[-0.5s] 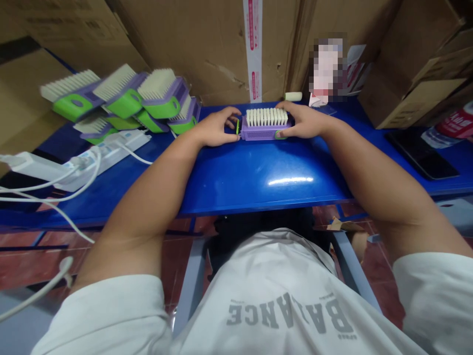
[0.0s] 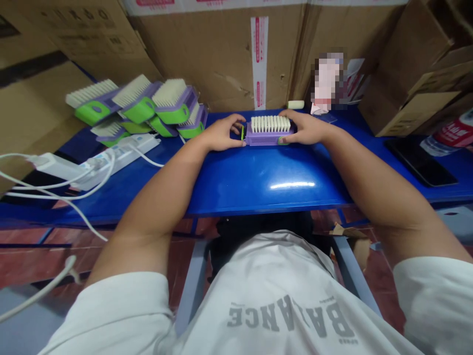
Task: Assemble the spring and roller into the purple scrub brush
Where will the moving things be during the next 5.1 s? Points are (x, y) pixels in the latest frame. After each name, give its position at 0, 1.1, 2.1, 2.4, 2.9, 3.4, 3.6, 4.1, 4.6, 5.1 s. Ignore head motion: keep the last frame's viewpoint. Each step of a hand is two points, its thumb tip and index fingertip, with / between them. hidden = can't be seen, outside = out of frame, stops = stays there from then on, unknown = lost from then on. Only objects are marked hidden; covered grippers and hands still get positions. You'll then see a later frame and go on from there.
left hand: (243, 148)/(245, 123) (244, 149)/(245, 126) (242, 149)/(244, 126) (242, 148)/(245, 126) (244, 148)/(245, 127) (241, 145)/(245, 138) (241, 145)/(245, 138) (244, 144)/(245, 137) (241, 141)/(239, 130) (247, 148)/(248, 126)

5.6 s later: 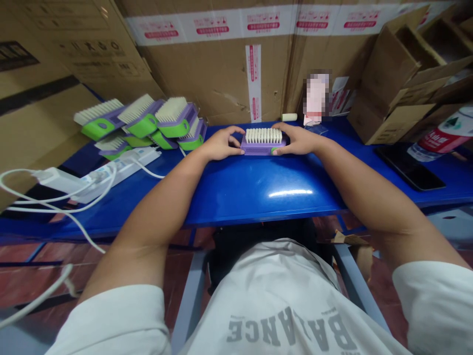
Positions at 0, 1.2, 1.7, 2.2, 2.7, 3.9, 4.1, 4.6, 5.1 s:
purple scrub brush: (264, 143) (261, 143) (259, 142) (248, 135) (261, 140) (257, 147) (257, 146) (254, 146) (251, 146)
cream roller with green holder: (290, 117) hidden hidden hidden hidden (285, 134) (284, 134) (286, 136) (288, 140)
left hand: (244, 156)/(245, 135) (239, 157)/(242, 133) (241, 159)/(238, 141) (240, 154)/(230, 140) (251, 168)/(248, 157) (250, 157)/(252, 130) (251, 158)/(250, 133) (250, 158)/(247, 127) (246, 159)/(243, 129)
right hand: (273, 158)/(267, 131) (279, 131)/(283, 109) (280, 130)/(282, 123) (280, 134)/(281, 133) (279, 140)/(271, 130) (283, 140)/(274, 135) (281, 143)/(273, 136) (281, 146)/(278, 129) (288, 151)/(280, 136)

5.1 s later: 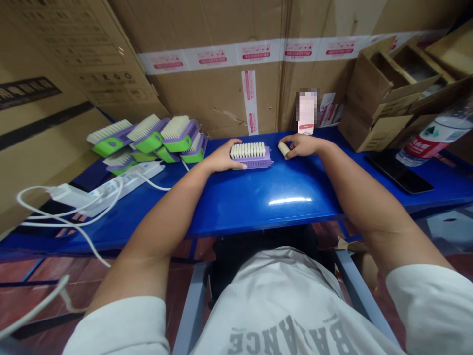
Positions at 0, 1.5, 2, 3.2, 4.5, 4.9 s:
cream roller with green holder: (284, 150) (276, 156) stops
right hand: (285, 160)/(277, 146) (277, 167)/(267, 152) stops

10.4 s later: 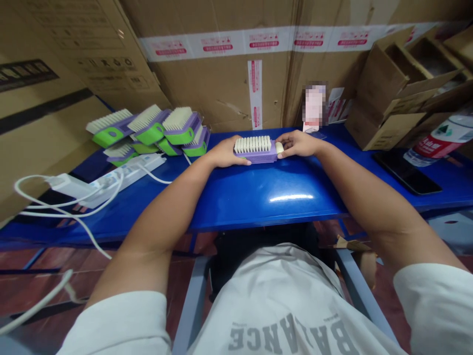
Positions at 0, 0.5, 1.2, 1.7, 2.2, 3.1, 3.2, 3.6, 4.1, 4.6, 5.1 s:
purple scrub brush: (254, 150) (254, 149) (253, 143) (251, 144) (251, 145) (251, 145) (251, 145) (250, 142) (249, 137) (251, 142) (252, 144)
cream roller with green holder: (279, 149) (278, 147) (277, 135) (276, 138) (276, 140) (278, 140) (278, 140) (278, 137) (278, 132) (278, 135) (279, 138)
left hand: (248, 166)/(245, 144) (249, 166)/(246, 145) (248, 160)/(245, 142) (248, 162)/(243, 140) (247, 161)/(243, 141) (248, 160)/(243, 141) (248, 160)/(243, 141) (247, 156)/(242, 139) (247, 151)/(242, 134) (250, 157)/(246, 141) (250, 158)/(246, 143)
right hand: (275, 161)/(273, 149) (275, 161)/(272, 147) (270, 141)/(271, 134) (272, 148)/(269, 139) (274, 153)/(270, 140) (274, 155)/(271, 139) (275, 155)/(271, 139) (273, 149)/(272, 137) (273, 144)/(271, 131) (273, 146)/(271, 134) (274, 147)/(271, 134)

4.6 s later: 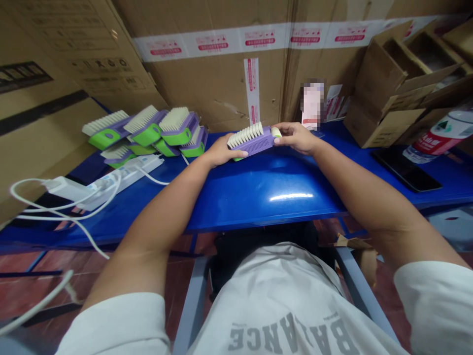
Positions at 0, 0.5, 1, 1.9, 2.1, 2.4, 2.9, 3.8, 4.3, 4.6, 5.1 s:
cream roller with green holder: (276, 134) (278, 137) (277, 137) (278, 140) (278, 138) (278, 137) (278, 138) (276, 137) (276, 134) (271, 134) (261, 142)
left hand: (248, 156)/(245, 141) (249, 158)/(245, 142) (248, 158)/(244, 142) (249, 158)/(245, 145) (248, 158)/(245, 145) (248, 158)/(246, 145) (249, 160)/(245, 146) (248, 162)/(244, 144) (249, 161)/(243, 126) (258, 158)/(254, 123) (258, 152)/(259, 132)
right hand: (271, 145)/(270, 133) (272, 146)/(270, 133) (272, 149)/(271, 134) (272, 151)/(272, 137) (272, 150)/(272, 136) (272, 150)/(272, 136) (272, 150)/(274, 134) (271, 152)/(273, 133) (267, 151)/(272, 129) (260, 150)/(265, 120) (247, 155)/(252, 124)

